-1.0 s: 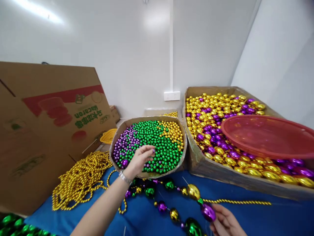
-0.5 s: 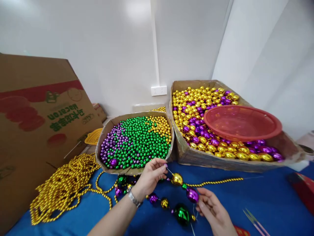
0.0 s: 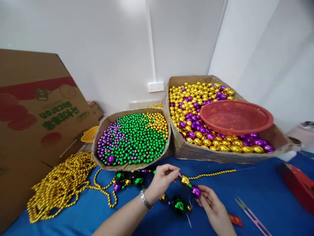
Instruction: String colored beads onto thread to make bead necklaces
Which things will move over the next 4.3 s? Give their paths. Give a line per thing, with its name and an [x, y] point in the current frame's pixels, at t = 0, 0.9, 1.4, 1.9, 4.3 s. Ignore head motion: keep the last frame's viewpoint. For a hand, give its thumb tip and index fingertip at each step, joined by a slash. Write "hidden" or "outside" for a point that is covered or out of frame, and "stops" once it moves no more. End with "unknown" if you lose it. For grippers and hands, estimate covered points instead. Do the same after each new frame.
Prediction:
multicolored bead necklace strand: [169, 195] [162, 196] [161, 198] [157, 199] [162, 200]
large green oval bead: hidden hidden hidden [28, 233] [188, 186]
left hand: [180, 171]/[181, 171] [75, 205]/[75, 202] unknown
right hand: [199, 194]/[198, 187] [200, 193]/[194, 188] [201, 194]/[195, 190] [189, 205]/[183, 198] [201, 203]/[194, 195]

